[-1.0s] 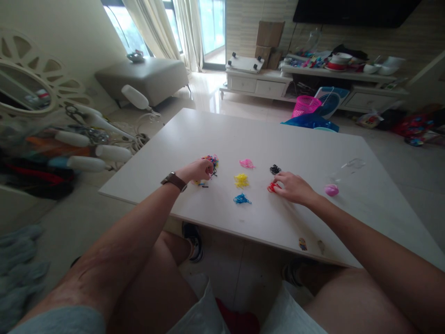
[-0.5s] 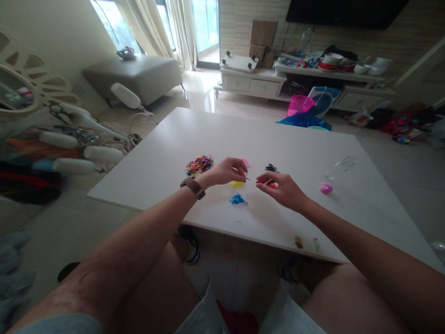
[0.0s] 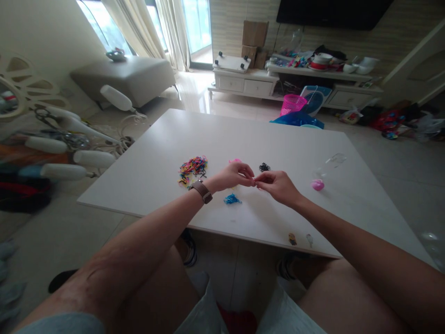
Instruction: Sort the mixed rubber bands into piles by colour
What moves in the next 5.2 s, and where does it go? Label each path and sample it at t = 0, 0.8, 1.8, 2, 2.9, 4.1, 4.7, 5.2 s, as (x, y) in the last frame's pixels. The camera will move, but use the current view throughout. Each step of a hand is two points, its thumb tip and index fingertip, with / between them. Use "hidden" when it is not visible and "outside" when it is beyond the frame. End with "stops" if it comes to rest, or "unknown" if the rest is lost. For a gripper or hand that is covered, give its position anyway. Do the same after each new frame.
blue rubber band: (254, 182) (258, 180) (249, 191) (242, 201) hidden hidden hidden hidden
left hand: (257, 185)/(254, 178) (241, 158)/(238, 155) (249, 175)/(246, 171) (251, 177)/(248, 172) (230, 174)/(231, 171) (200, 175)/(201, 174) (203, 176)/(205, 173) (200, 182)/(202, 180)
right hand: (254, 183)/(253, 183) (260, 182)/(258, 184) (251, 190)/(251, 192) (245, 198)/(245, 201) (252, 189)/(251, 184) (253, 190)/(252, 191) (252, 192)/(252, 194) (253, 192)/(252, 195)

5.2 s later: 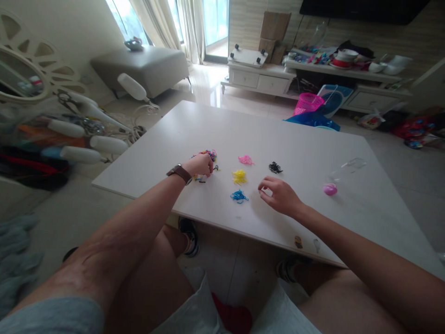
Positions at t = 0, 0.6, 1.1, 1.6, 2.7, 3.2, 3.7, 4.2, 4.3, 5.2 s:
pink rubber band: hidden hidden hidden hidden hidden hidden hidden (250, 180) (252, 179) (250, 159)
left hand: (207, 176)/(210, 174) (205, 175)/(207, 175) (197, 181)/(199, 180) (197, 178)/(197, 179) (209, 181)/(212, 181) (234, 192)/(239, 194) (240, 190)/(243, 190) (247, 183)/(248, 181) (248, 182)/(249, 180) (227, 167)/(231, 169)
right hand: (261, 191)/(260, 194) (260, 192)/(259, 195) (260, 193)/(259, 196) (259, 193)/(259, 196) (259, 195)/(259, 198) (260, 196)/(259, 198) (259, 195)/(258, 198) (254, 185)/(252, 183) (254, 182)/(252, 182) (251, 161)/(250, 160)

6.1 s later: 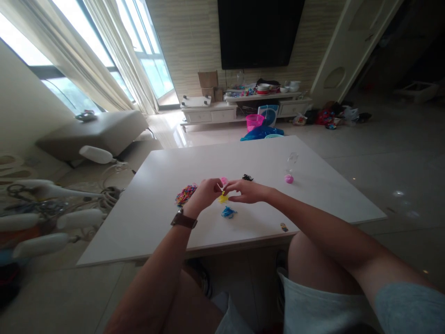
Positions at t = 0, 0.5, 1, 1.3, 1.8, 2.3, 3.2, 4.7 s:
black rubber band: (224, 191) (235, 179) (248, 176) hidden hidden hidden hidden hidden
left hand: (221, 193)/(224, 191) (222, 190)/(224, 186) (194, 186)/(194, 187) (188, 188)/(188, 189) (181, 199)/(181, 198) (181, 201)/(181, 201) (188, 197)/(187, 198) (203, 197)/(203, 196)
right hand: (230, 199)/(224, 199) (240, 184)/(237, 185) (250, 181)/(247, 179) (251, 181)/(249, 179) (253, 181)/(249, 180) (252, 182)/(249, 181) (253, 186)/(250, 185) (246, 188)/(242, 187)

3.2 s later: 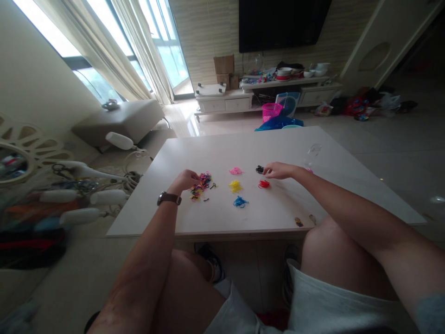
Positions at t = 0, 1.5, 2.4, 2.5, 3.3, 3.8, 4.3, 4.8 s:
black rubber band: hidden (220, 181) (237, 181) (238, 181) (264, 166) hidden hidden hidden
red rubber band: hidden hidden hidden hidden (237, 181) (238, 182) (240, 182) (247, 178)
left hand: (201, 184)/(200, 184) (215, 185)/(215, 184) (236, 184)/(235, 183) stops
right hand: (267, 178)/(264, 177) (259, 179)/(255, 178) (243, 182)/(237, 182) (244, 181)/(239, 181) (266, 167)/(265, 167) (251, 171)/(251, 171) (244, 184)/(243, 184) (252, 180)/(251, 182)

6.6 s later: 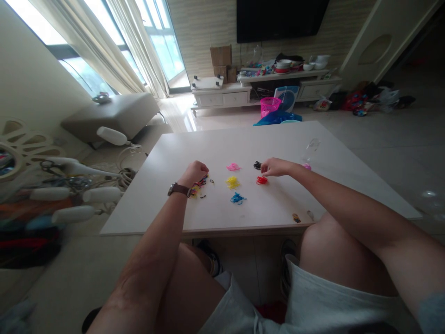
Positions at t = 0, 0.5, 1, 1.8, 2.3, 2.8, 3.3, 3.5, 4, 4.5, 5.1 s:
left hand: (205, 175)/(208, 174) (194, 184)/(201, 184) unknown
right hand: (264, 177)/(263, 176) (264, 176)/(263, 176) (264, 177)/(263, 177) (263, 178)/(262, 178) (263, 181)/(263, 178) (262, 181)/(262, 179) (262, 181)/(262, 179) (262, 182)/(263, 179) (262, 181)/(262, 179) (243, 179)/(244, 180) (237, 183)/(238, 185)

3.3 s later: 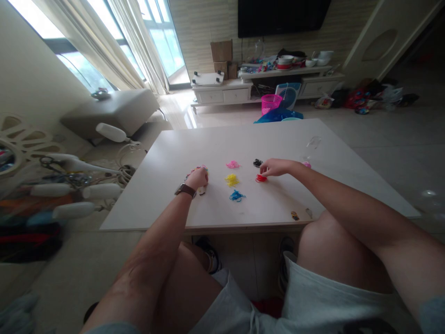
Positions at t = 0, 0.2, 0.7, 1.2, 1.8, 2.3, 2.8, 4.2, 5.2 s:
red rubber band: hidden hidden hidden (234, 179) (235, 179) (238, 174) (244, 175) (262, 174) hidden
right hand: (262, 179)/(262, 177) (262, 180)/(263, 177) (262, 179)/(262, 177) (243, 177)/(244, 178) (237, 181)/(238, 182) (240, 175)/(240, 176) (246, 175)/(246, 176) (264, 175)/(265, 174) (240, 186)/(232, 185)

